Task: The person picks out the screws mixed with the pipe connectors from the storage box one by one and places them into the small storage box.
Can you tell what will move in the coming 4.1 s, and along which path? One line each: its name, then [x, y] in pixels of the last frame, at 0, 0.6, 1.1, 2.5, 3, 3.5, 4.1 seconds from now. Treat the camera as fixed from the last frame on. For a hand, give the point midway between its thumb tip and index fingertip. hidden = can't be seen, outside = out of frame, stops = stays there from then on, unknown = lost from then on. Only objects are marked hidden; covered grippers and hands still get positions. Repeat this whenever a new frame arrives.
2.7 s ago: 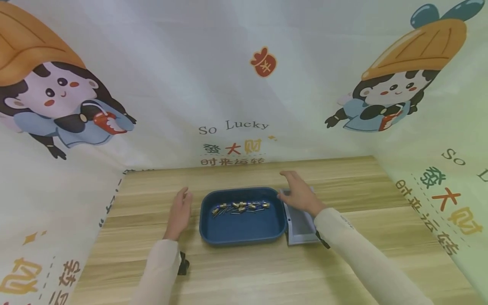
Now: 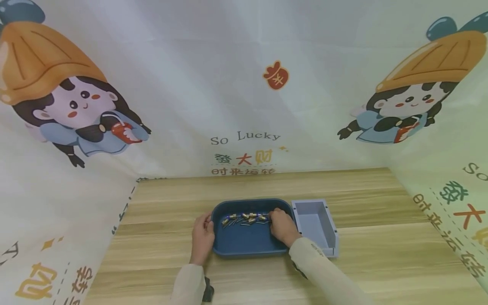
dark metal screw: hidden hidden [263, 224] [271, 220] [282, 216] [297, 210] [302, 215]
right hand: [264, 217] [264, 221] [260, 220] [267, 216] [278, 212] [291, 208] [295, 211]

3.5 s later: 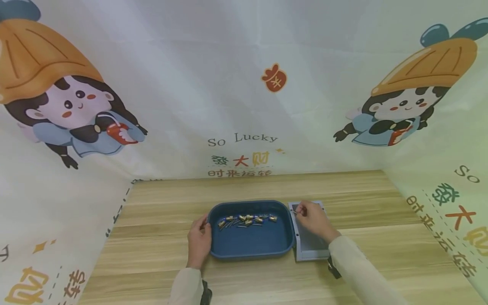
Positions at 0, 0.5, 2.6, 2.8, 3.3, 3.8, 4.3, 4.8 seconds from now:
right hand: [288, 209] [292, 212] [289, 210] [286, 206] [273, 204] [261, 211] [256, 216] [255, 219]

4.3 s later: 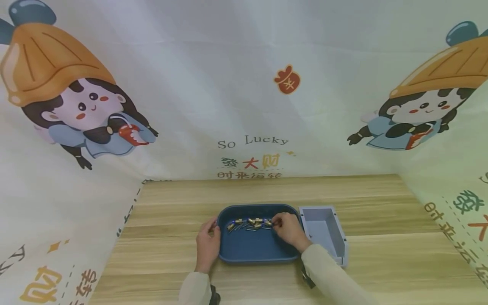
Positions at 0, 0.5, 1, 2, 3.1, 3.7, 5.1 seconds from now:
dark metal screw: [267, 228] [267, 228] [267, 228] [262, 232] [271, 224] hidden [309, 220]

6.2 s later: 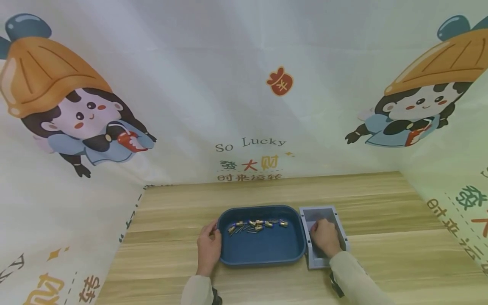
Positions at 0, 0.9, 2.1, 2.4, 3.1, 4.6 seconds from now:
right hand: [303, 226] [302, 218] [292, 207] [286, 209] [272, 214] [253, 227]

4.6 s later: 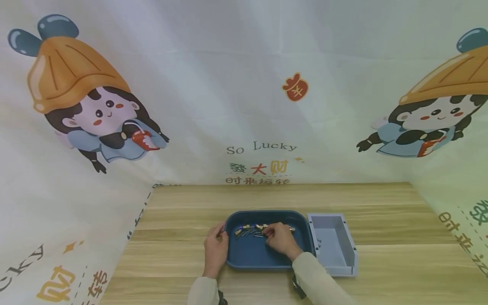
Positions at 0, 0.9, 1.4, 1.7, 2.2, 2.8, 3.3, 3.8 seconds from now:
dark metal screw: [258, 236] [258, 238] [257, 240] [257, 240] [260, 240] [266, 234] [276, 228] [291, 220]
right hand: [260, 231] [254, 232] [255, 233] [256, 233] [259, 232] [264, 227] [274, 221] [286, 217]

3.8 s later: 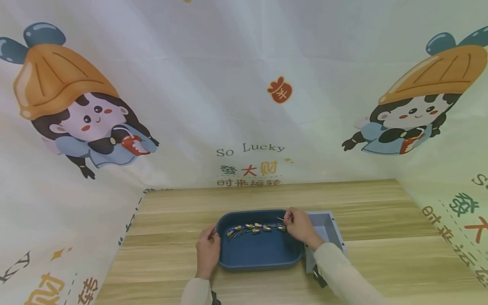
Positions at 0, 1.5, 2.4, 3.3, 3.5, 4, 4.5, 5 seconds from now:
dark metal screw: [281, 219] [307, 221] hidden hidden hidden hidden hidden hidden
right hand: [277, 216] [301, 218] [302, 227] [302, 227] [302, 227] [301, 224] [299, 215] [289, 210]

